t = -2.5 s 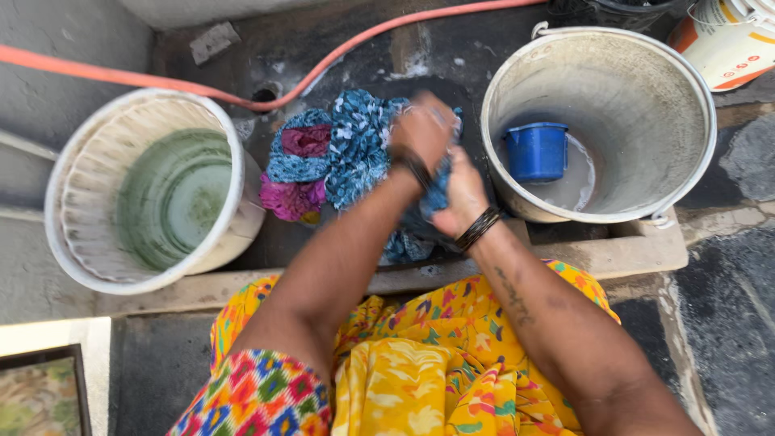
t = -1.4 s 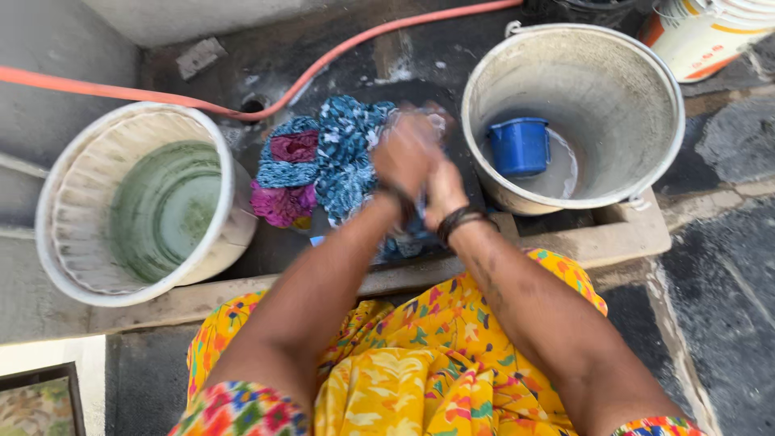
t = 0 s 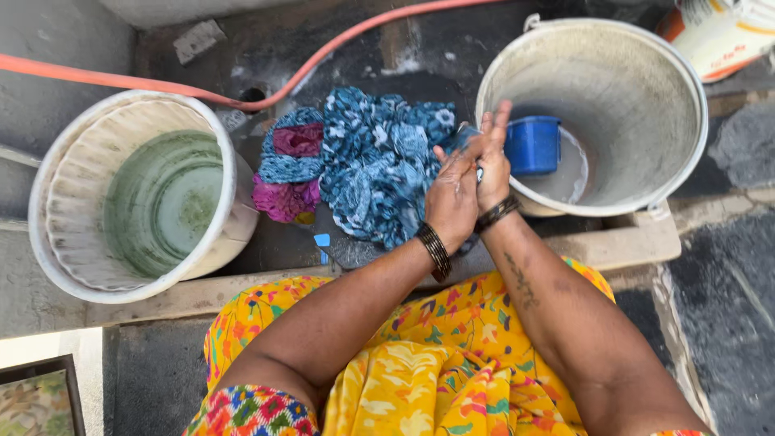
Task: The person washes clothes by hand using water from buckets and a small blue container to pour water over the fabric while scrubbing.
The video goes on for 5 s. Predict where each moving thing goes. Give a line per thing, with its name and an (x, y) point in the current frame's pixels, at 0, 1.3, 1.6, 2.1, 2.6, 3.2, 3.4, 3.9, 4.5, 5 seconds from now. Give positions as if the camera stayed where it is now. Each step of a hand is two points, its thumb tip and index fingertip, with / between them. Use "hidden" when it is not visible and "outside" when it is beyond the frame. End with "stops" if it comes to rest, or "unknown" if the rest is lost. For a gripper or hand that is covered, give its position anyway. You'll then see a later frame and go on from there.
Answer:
blue floral garment: (385, 163) (407, 169) (403, 167) (409, 167) (387, 163) (382, 156) (378, 156) (410, 170) (410, 167) (408, 153)
left hand: (475, 157)/(468, 131) (397, 150)/(396, 144) (375, 134)/(380, 115) (382, 135)/(387, 122) (451, 163)/(447, 151) (470, 206)/(470, 189) (418, 156)/(420, 143) (415, 175)/(416, 157) (404, 189)/(402, 176) (355, 131)/(336, 111)
right hand: (492, 125)/(505, 103) (455, 134)/(446, 132) (475, 127)/(462, 122) (460, 141)/(458, 113) (459, 162)/(442, 171) (443, 146)/(441, 136) (430, 160)/(411, 167) (472, 133)/(488, 107) (487, 128)/(499, 98) (521, 115)/(516, 102)

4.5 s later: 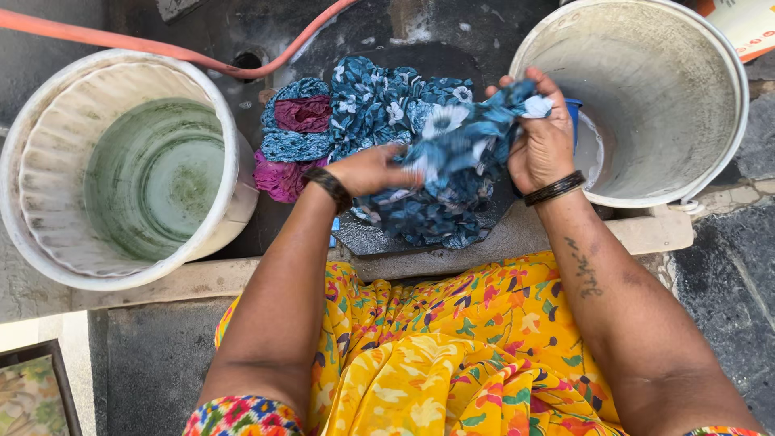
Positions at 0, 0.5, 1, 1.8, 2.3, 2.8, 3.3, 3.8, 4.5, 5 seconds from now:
blue floral garment: (426, 148) (427, 133) (411, 146) (404, 143) (426, 150) (404, 140) (403, 137) (415, 135) (404, 140) (408, 162)
small blue plastic mug: (573, 121) (573, 121) (573, 121) (573, 121) (573, 121) (573, 121) (573, 121) (573, 121) (573, 121) (562, 152)
left hand: (420, 172)/(415, 157) (368, 106)/(348, 83) (372, 191)/(358, 178) (331, 64)/(335, 50) (384, 175)/(364, 162) (351, 105)/(337, 76) (494, 127)/(465, 88) (446, 77)/(421, 76) (329, 62)/(261, 45) (437, 265)/(431, 223)
right hand: (514, 106)/(530, 74) (555, 93)/(550, 79) (496, 137)/(509, 124) (444, 163)/(439, 151) (502, 97)/(505, 83) (481, 114)/(466, 105) (474, 121)/(443, 115) (459, 125)/(436, 100) (501, 88)/(531, 53) (576, 155)/(589, 124)

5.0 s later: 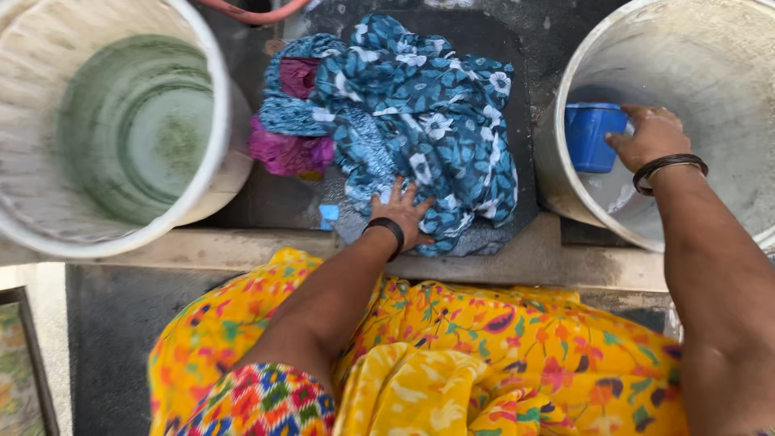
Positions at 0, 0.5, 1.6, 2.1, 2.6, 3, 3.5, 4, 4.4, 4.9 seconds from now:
blue floral garment: (424, 133) (424, 133) (406, 148) (407, 151) (392, 129) (391, 144) (373, 175) (387, 141) (398, 145) (377, 152)
small blue plastic mug: (593, 136) (575, 156) (543, 120) (419, 28) (237, 128) (14, 251) stops
left hand: (435, 245)/(432, 197) (420, 257)/(418, 210) (441, 62)/(449, 56) outside unknown
right hand: (603, 136)/(624, 101) (568, 149)/(572, 142) outside outside (450, 166)/(472, 122) (454, 156)/(472, 123) (510, 116)/(502, 99) (469, 90)/(445, 86) (449, 87)/(421, 70) (467, 83)/(427, 70)

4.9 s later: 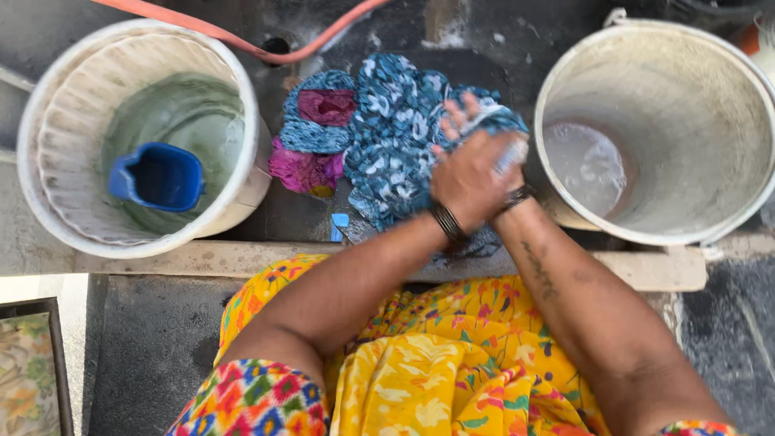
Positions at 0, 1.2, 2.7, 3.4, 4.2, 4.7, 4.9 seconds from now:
blue floral garment: (418, 145) (411, 153) (424, 152) (407, 135) (425, 150) (438, 167) (433, 147)
left hand: (479, 111)/(453, 88) (496, 140)/(481, 114) (464, 147)/(451, 136) (470, 127)/(447, 110) (446, 97)/(426, 95) (405, 88)/(377, 64) (420, 104)/(386, 65)
right hand: (485, 110)/(452, 99) (507, 143)/(486, 141) (519, 92)/(491, 94) (455, 149)/(460, 137) (471, 148)/(462, 146) (480, 137)/(472, 116) (432, 112)/(434, 94)

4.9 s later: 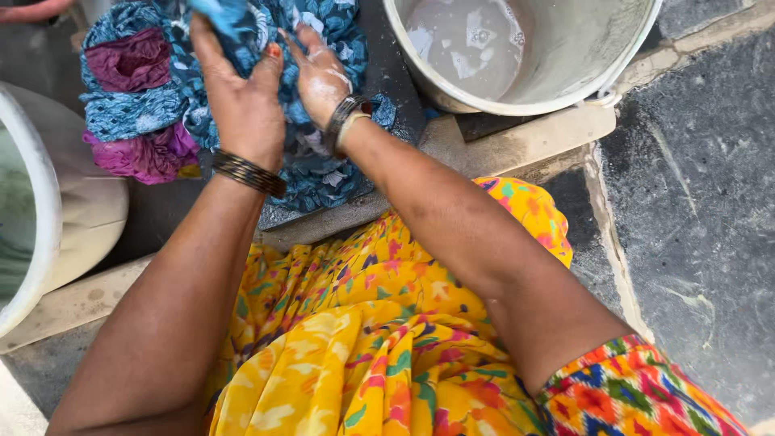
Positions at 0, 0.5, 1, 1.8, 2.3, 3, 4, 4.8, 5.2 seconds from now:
blue floral garment: (285, 97) (299, 90) (290, 83) (301, 73) (288, 85) (321, 82) (294, 80) (325, 63) (353, 89)
left hand: (258, 47)/(192, 12) (285, 11)/(242, 2) (292, 11)/outside (280, 39)/(239, 7) (320, 46)/(275, 28) (308, 68)/(299, 63) (253, 9)/(209, 15) outside (279, 50)/(250, 37)
right hand: (288, 49)/(284, 25) (298, 37)/(288, 34) (285, 63)/(308, 83) (319, 75)/(344, 52) (338, 56)/(325, 55) (338, 53)/(347, 41) (320, 41)/(318, 41) (364, 110)/(370, 92) (407, 13)/(398, 7)

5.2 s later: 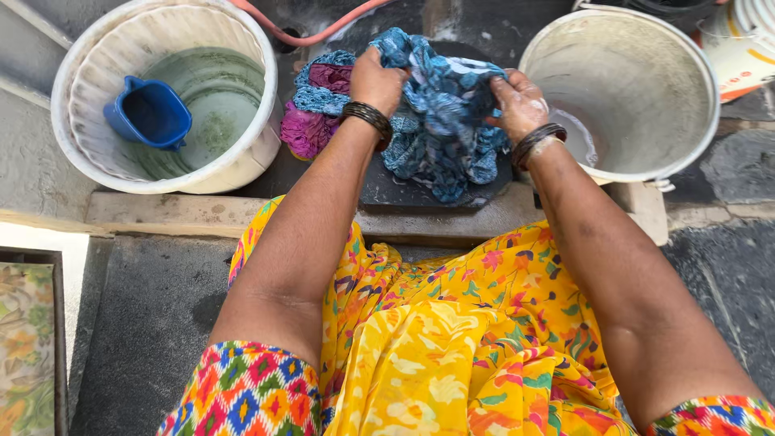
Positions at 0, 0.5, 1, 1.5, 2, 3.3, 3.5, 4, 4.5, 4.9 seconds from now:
blue floral garment: (442, 115) (448, 127) (418, 98) (428, 96) (440, 102) (452, 126) (429, 115) (403, 98) (391, 93) (392, 92)
left hand: (409, 70)/(394, 58) (409, 69)/(391, 87) (493, 100)/(468, 85) (507, 85)/(492, 64) (457, 87)/(450, 71) (449, 119)/(450, 114) (417, 79)/(412, 70) (429, 85)/(423, 84) (438, 93)/(435, 97) (450, 105)/(438, 89)
right hand: (497, 80)/(491, 77) (514, 86)/(509, 89) (487, 83)/(456, 79) (525, 49)/(474, 54) (478, 71)/(493, 53) (532, 78)/(545, 58) (486, 92)/(484, 89) (432, 103)/(427, 103) (446, 94)/(437, 92) (443, 98)/(432, 96)

